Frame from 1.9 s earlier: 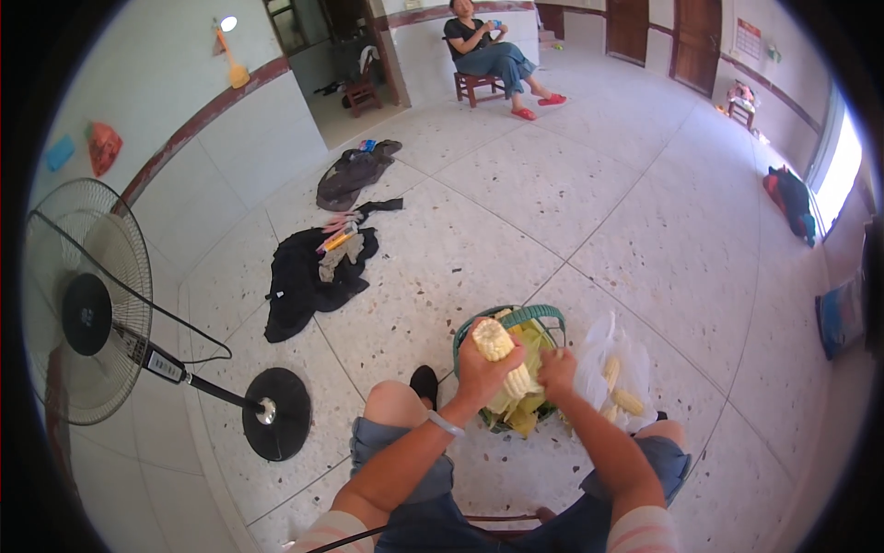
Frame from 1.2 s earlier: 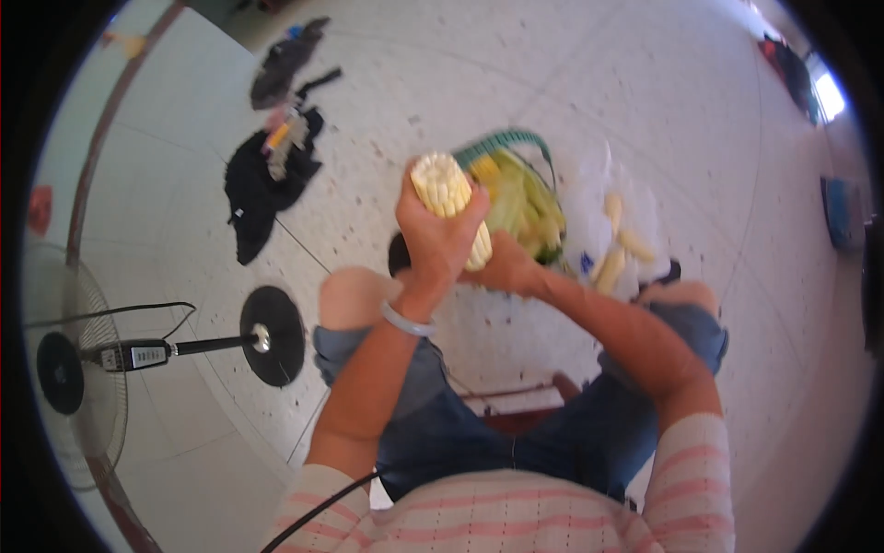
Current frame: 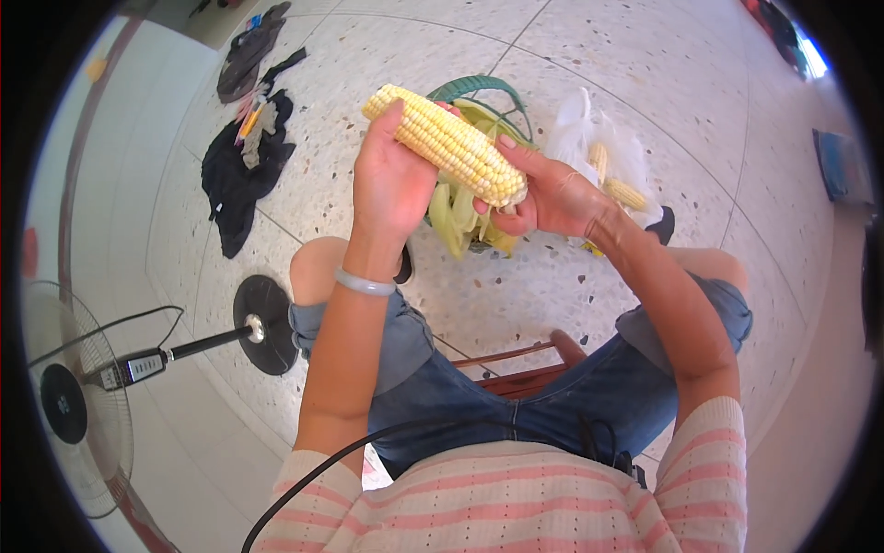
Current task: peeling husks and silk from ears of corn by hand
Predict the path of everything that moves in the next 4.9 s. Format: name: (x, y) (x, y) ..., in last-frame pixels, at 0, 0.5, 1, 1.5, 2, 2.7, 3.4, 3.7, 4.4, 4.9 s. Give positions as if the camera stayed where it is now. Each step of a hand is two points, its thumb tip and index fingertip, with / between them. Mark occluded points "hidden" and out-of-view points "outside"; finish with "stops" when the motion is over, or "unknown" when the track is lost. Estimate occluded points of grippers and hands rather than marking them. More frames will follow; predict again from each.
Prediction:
short plump ear of corn: (446, 145) (486, 134) (509, 156) (631, 172) (602, 184) stops
pile of loose corn husks: (470, 210) (470, 210) (470, 210) (470, 210) (470, 210) (463, 180) (465, 190) (465, 194) (452, 188) (457, 193)
left hand: (377, 97)/(418, 97) (451, 92)/(462, 89) (474, 102)/(473, 138) (481, 126)/(473, 129) (393, 111)/(384, 93) (348, 155)/(350, 137) (376, 146)/(373, 130) (385, 148)/(384, 132) (401, 149)/(401, 136) (417, 158)/(418, 146)
right hand: (513, 123)/(469, 163) (544, 158)/(510, 169) (532, 199)/(515, 184) (624, 178)/(619, 187) (575, 194)/(588, 186) (454, 219)/(453, 206) (515, 174)/(512, 162) (479, 194)/(479, 195) (465, 180)/(481, 163) (440, 189)/(451, 169)

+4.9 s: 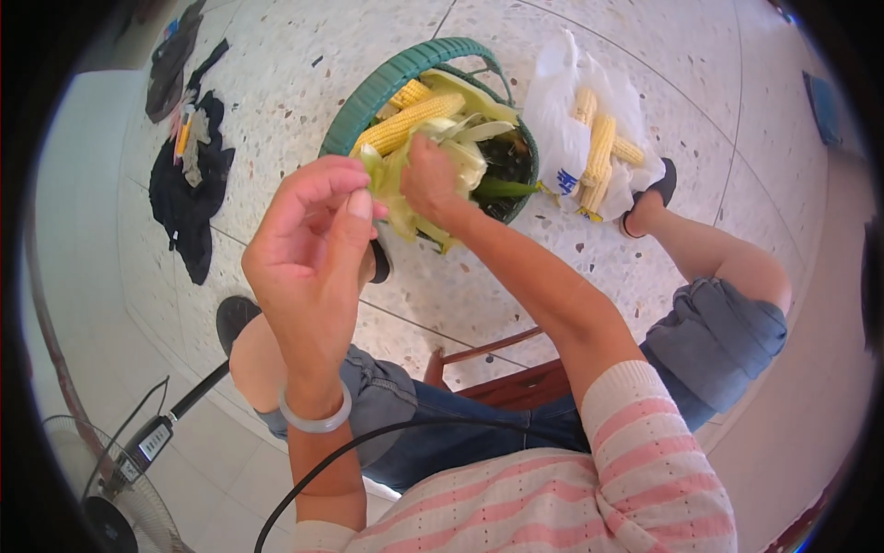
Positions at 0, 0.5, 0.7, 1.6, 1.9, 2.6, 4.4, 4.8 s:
long pale ear of corn: hidden hidden hidden (428, 152) (395, 179) (329, 528) hidden hidden
pile of loose corn husks: (428, 187) (450, 171) (431, 184) (424, 225) stops
left hand: (361, 199)/(358, 178) (390, 160)/(389, 144) (381, 166)/(381, 148) (382, 176)/(381, 160) (353, 176)/(353, 161) (428, 183)/(420, 157) (490, 105)/(497, 104) (341, 75)/(390, 85)
right hand: (406, 175)/(416, 149) (388, 197)/(395, 161) (418, 179)/(430, 153) (495, 139)/(479, 120) (493, 146)/(478, 132) (515, 115)/(454, 64) (506, 98)/(513, 129) (573, 98)/(562, 113)

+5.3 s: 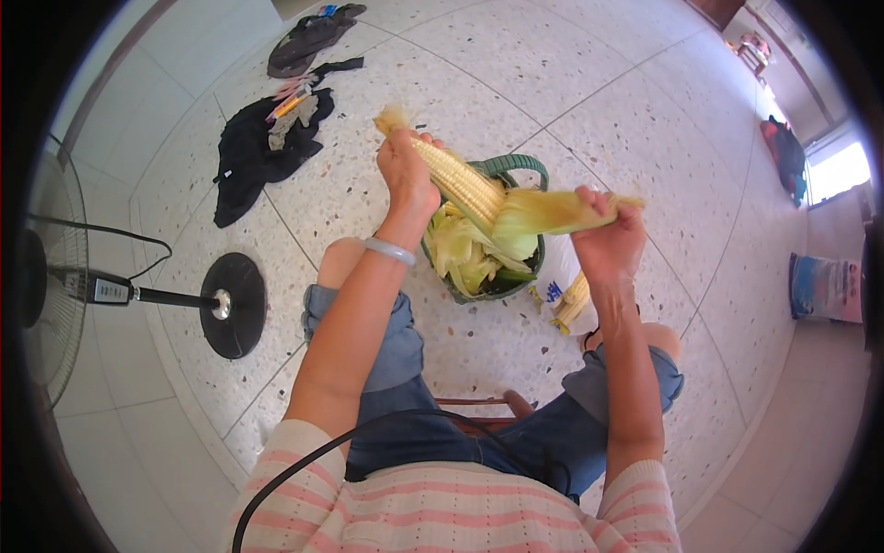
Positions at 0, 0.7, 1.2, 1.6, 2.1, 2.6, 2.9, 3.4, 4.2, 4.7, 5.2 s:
long pale ear of corn: (456, 180) (400, 177) (436, 187) (511, 179) (634, 214) (636, 261) (639, 265) (640, 254) (429, 166) (410, 167) (410, 157)
green corn husk with silk: (555, 212) (515, 239) (507, 238) (514, 248) (529, 268) (529, 268) (529, 268) (529, 268) (529, 268) hidden hidden
left hand: (405, 129)/(415, 136) (330, 132)/(334, 137) (375, 118)/(378, 125) (447, 106)/(469, 118) (531, 232)/(532, 209) (546, 225)/(553, 245) (531, 211)/(560, 247) (568, 237)/(563, 229) (395, 112)/(421, 125) (374, 116)/(409, 135) (385, 114)/(425, 135)
right hand: (619, 200)/(615, 211) (588, 215)/(588, 228) (529, 239)/(503, 246) (507, 246)/(482, 230) (560, 196)/(536, 204) (590, 173)/(577, 185) (592, 179)/(581, 186) (599, 168)/(595, 181) (525, 219)/(528, 230) (460, 239)/(474, 209) (472, 259)/(471, 233)

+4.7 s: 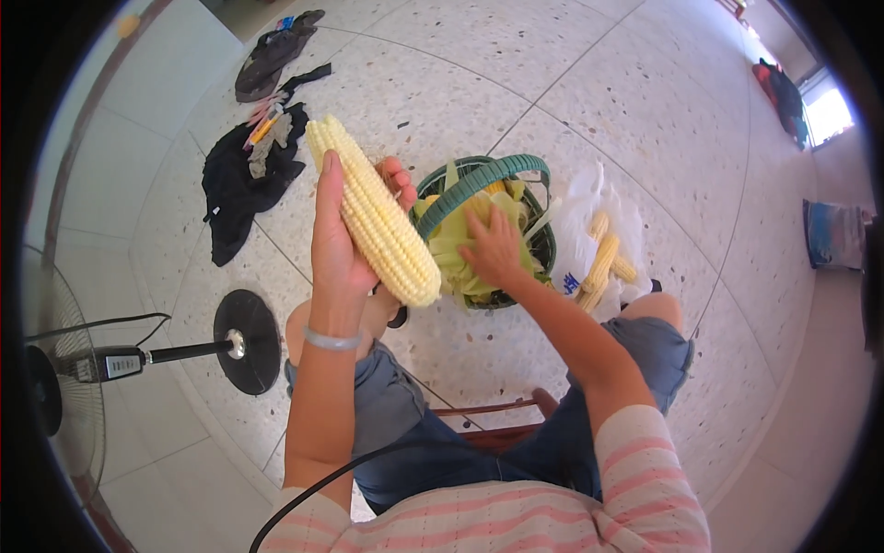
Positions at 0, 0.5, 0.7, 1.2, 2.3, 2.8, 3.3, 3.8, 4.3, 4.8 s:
long pale ear of corn: (374, 213) (378, 210) (409, 221) (483, 261) (425, 214) (484, 235) (497, 242) (503, 228) (486, 222) (480, 230)
pile of loose corn husks: (472, 249) (477, 254) (501, 264) stops
left hand: (322, 151)/(372, 161) (336, 146)/(390, 156) (390, 144)/(445, 164) (489, 190)/(516, 218) (393, 148)/(440, 163) (481, 169)/(509, 183) (513, 195)/(515, 170) (520, 214)/(515, 173) (505, 196)/(496, 156) (468, 168)/(485, 149)
right hand: (462, 246)/(472, 211) (479, 264)/(473, 236) (495, 248)/(490, 215) (535, 183)/(513, 209) (505, 219)/(513, 205) (542, 183)/(540, 202) (544, 191)/(536, 207) (543, 206)/(537, 220) (530, 222)/(527, 233) (510, 227)/(506, 234)

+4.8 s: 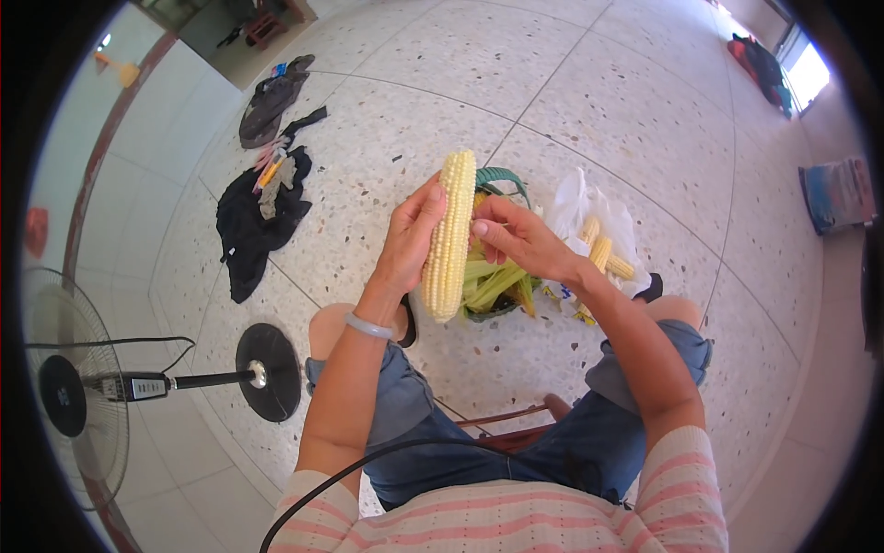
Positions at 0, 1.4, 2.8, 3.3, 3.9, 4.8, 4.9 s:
long pale ear of corn: (450, 235) (640, 281) (610, 264) stops
pile of loose corn husks: (495, 281) (495, 281) (487, 247) (481, 253) (469, 261) (473, 270) (477, 270)
left hand: (434, 185)/(452, 168) (483, 229)/(484, 222) (464, 324)/(464, 302) (469, 326)/(469, 304) (468, 335)/(465, 315) (477, 342)/(477, 330) (473, 343)/(474, 332)
right hand: (480, 231)/(481, 239) (649, 248)/(652, 251) (449, 298)/(453, 263) (465, 288)/(462, 262) (514, 261)/(512, 258) (474, 283)/(467, 265) (485, 278)/(482, 265)

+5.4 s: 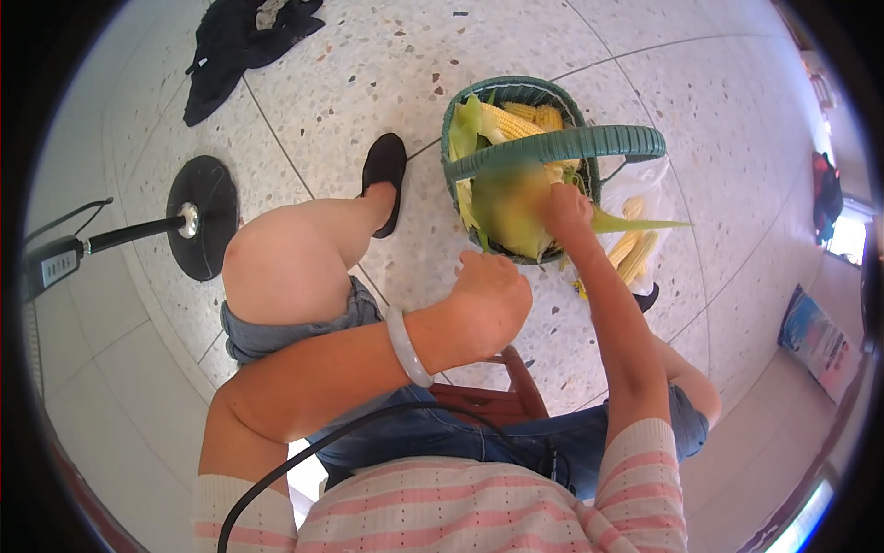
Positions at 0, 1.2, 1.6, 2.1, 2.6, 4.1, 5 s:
pile of loose corn husks: (518, 205) (541, 198) (553, 195) (560, 196) (557, 206) stops
left hand: (487, 311)/(500, 296) (492, 313)/(504, 299) (492, 323)/(502, 298) (496, 324)/(509, 298) (497, 316)/(511, 300) (655, 436)/(616, 433) (532, 375)/(513, 362)
right hand: (538, 205)/(549, 202) (503, 178)/(505, 169) (519, 185)/(521, 173) (465, 206)/(473, 206) (470, 200)/(474, 202) (588, 314)/(585, 310) (578, 273)/(575, 273)

